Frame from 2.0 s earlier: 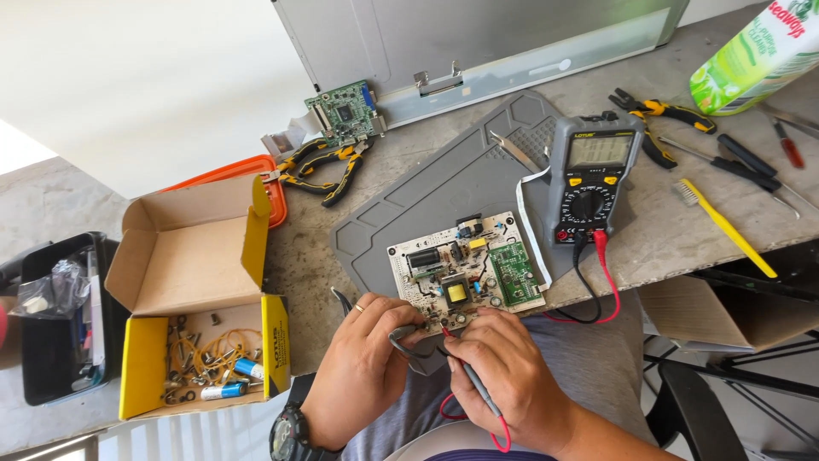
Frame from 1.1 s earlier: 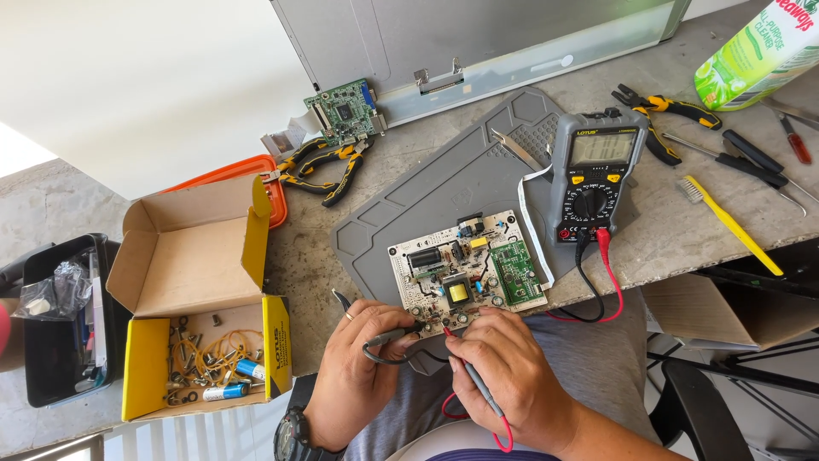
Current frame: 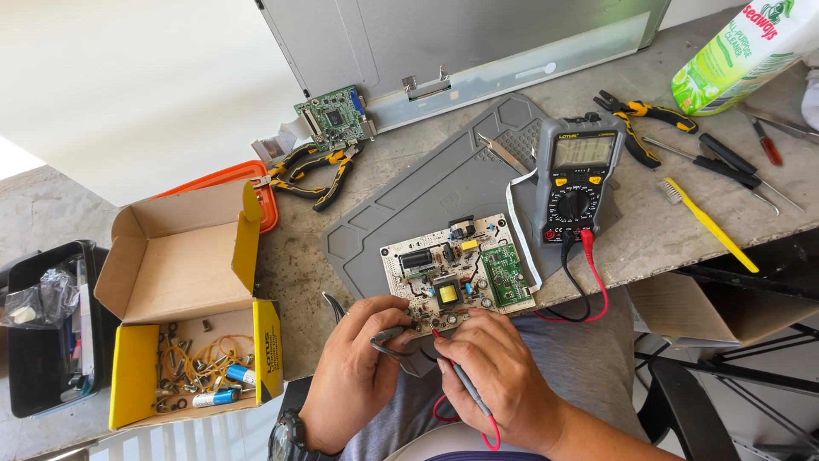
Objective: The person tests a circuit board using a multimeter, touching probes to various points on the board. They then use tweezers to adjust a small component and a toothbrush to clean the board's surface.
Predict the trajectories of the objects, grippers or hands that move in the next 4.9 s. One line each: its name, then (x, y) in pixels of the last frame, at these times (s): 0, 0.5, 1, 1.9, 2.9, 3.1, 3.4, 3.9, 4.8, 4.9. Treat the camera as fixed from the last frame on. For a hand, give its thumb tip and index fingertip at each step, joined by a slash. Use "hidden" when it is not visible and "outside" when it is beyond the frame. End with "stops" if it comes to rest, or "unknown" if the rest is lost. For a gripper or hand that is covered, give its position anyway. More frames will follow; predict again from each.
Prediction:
red multimeter probe: (459, 371) (458, 371) (459, 371) (458, 371) (473, 366) (473, 364) (465, 357) (463, 351) (462, 360) (461, 361)
black multimeter probe: (390, 333) (391, 333) (390, 333) (390, 332) (329, 373) (317, 363) (327, 362) (328, 358) stops
left hand: (402, 332)/(407, 322) (404, 332)/(407, 324) (405, 330)/(406, 324) (404, 330)/(405, 319) (344, 367)/(350, 360) (336, 355)/(343, 349) (344, 355)/(349, 347) (343, 349)/(350, 345) (346, 344)/(342, 331) (345, 345)/(340, 332)
right hand: (442, 357)/(437, 350) (443, 356)/(438, 349) (443, 356)/(438, 350) (443, 356)/(438, 351) (479, 376)/(455, 355) (482, 380)/(453, 344) (459, 362)/(447, 347) (453, 353)/(444, 342) (446, 355)/(440, 342) (444, 357)/(438, 344)

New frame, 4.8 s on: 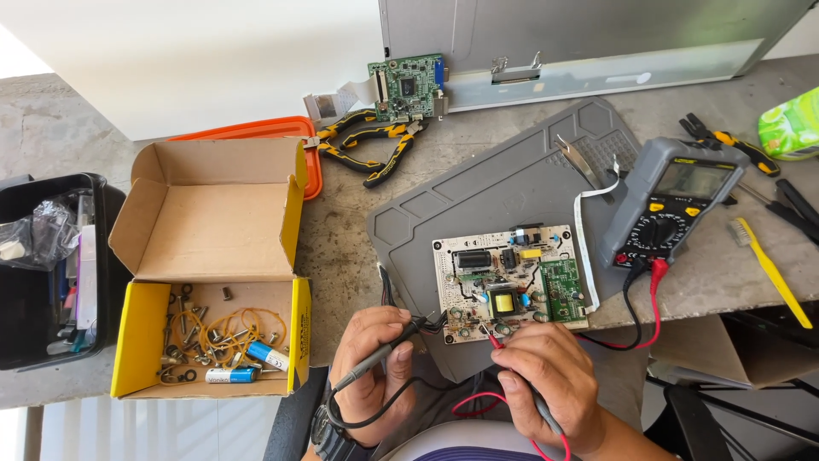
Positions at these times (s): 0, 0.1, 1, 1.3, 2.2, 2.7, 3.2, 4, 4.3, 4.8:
red multimeter probe: (523, 380) (523, 381) (529, 395) (528, 392) (540, 381) (533, 379) (533, 379) (532, 362) (533, 357) (532, 355)
black multimeter probe: (381, 352) (380, 354) (388, 366) (400, 347) (404, 342) (405, 344) (406, 345) (425, 350) stops
left hand: (402, 346)/(397, 330) (401, 347)/(396, 332) (409, 344)/(415, 339) (416, 340)/(424, 337) (426, 336)/(423, 341) (427, 335)/(424, 343) (428, 337)/(427, 344) (443, 348)/(449, 345) stops
right hand: (509, 373)/(496, 356) (508, 375)/(494, 357) (503, 381)/(502, 365) (503, 373)/(504, 365) (518, 378)/(509, 361) (512, 365)/(507, 359) (512, 365)/(505, 361) (507, 364)/(517, 331) (505, 362)/(523, 327) (504, 359)/(526, 322)

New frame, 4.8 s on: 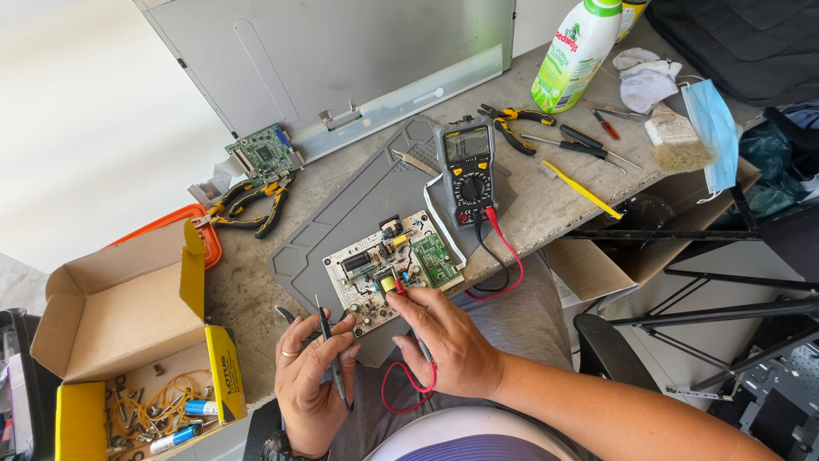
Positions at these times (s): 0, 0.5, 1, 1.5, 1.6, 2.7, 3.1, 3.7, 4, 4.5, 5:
red multimeter probe: (412, 320) (412, 321) (408, 369) (393, 367) (394, 368) (376, 351) (341, 345) (356, 342) (364, 344) (370, 346) (377, 343)
black multimeter probe: (331, 353) (333, 353) (338, 385) (349, 386) (357, 387) (354, 392) (329, 380) (344, 375) (351, 376) (358, 378) (363, 377)
left hand: (351, 345)/(347, 343) (351, 346)/(349, 341) (364, 375)/(362, 371) (379, 387)/(375, 377) (384, 393)/(380, 383) (378, 396)/(379, 386) (353, 378)/(351, 371) (367, 374)/(364, 371) (374, 375)/(373, 371) (382, 379)/(378, 374) (388, 380)/(386, 374)
right hand: (398, 335)/(391, 294) (403, 332)/(392, 293) (396, 380)/(393, 371) (390, 381)/(373, 348) (388, 386)/(375, 350) (395, 368)/(374, 340) (447, 276)/(443, 266) (499, 217)/(498, 217) stops

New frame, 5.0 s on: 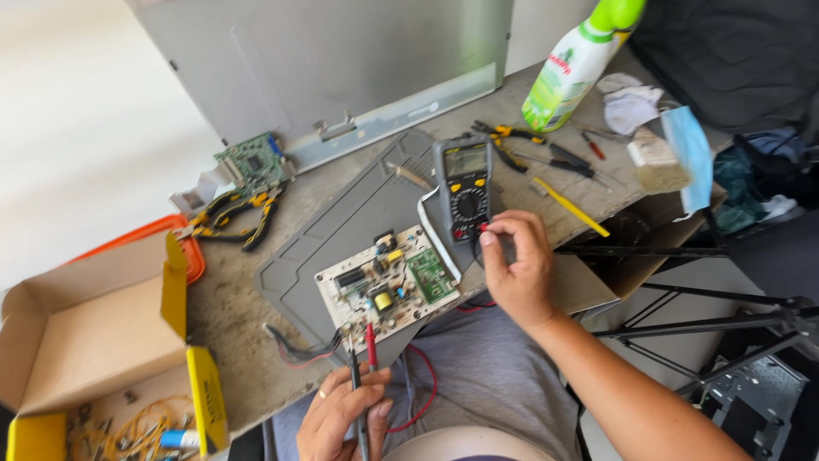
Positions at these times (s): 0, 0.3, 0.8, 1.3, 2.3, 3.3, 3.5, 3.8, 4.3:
beige circuit board with green module: (386, 283) (386, 283) (386, 283) (386, 283) (388, 285) (385, 286) (379, 284) (369, 294) (366, 299)
red multimeter probe: (372, 361) (375, 357) (371, 347) (375, 348) (299, 329) (273, 285) (266, 268) (256, 271) (279, 317)
black multimeter probe: (358, 397) (358, 373) (357, 367) (361, 379) (299, 361) (274, 302) (268, 281) (259, 282) (271, 345)
left hand: (384, 399)/(382, 393) (384, 395)/(383, 371) (374, 373)/(369, 352) (388, 389)/(385, 373) (324, 355)/(318, 348) (281, 313)/(297, 299) (278, 290)/(289, 278) (278, 288)/(282, 278) (276, 351)/(290, 332)
right hand: (489, 234)/(491, 230) (487, 233)/(489, 226) (486, 231)/(491, 213) (489, 231)/(492, 215) (452, 278)/(448, 265) (447, 308)/(443, 294) (431, 325)/(426, 308) (414, 349)/(405, 331) (405, 349)/(393, 339)

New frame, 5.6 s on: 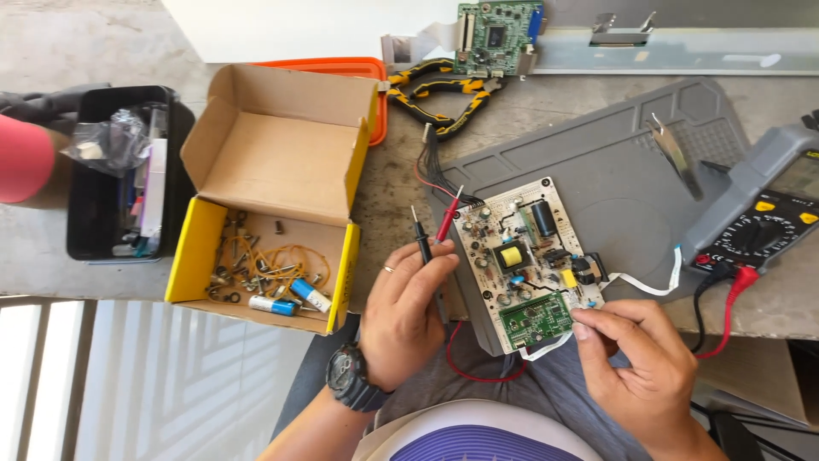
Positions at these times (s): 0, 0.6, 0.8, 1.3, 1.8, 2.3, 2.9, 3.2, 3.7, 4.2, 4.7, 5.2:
left hand: (414, 282)/(453, 261) (419, 282)/(458, 269) (431, 281)/(458, 269) (427, 280)/(456, 271) (434, 281)/(457, 273) (431, 280)/(457, 272) (426, 279)/(455, 271) (426, 279)/(455, 270) (429, 279)/(456, 270) (429, 280)/(456, 271) (430, 280)/(457, 271) (418, 280)/(461, 262)

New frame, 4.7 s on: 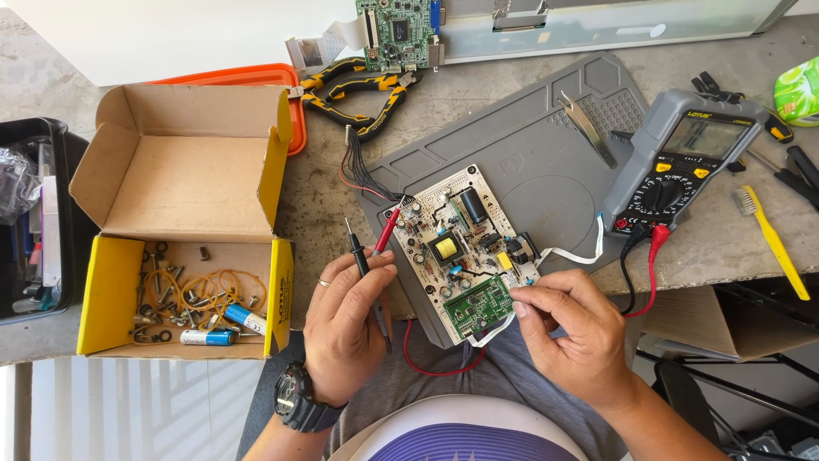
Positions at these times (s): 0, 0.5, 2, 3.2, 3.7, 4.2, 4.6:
left hand: (365, 285)/(391, 272) (354, 287)/(393, 263) (233, 448)/outside (393, 287)/(393, 276) unknown
right hand: (521, 303)/(514, 293) (522, 301)/(514, 293) (521, 290)/(513, 285) outside/(804, 224) outside outside outside

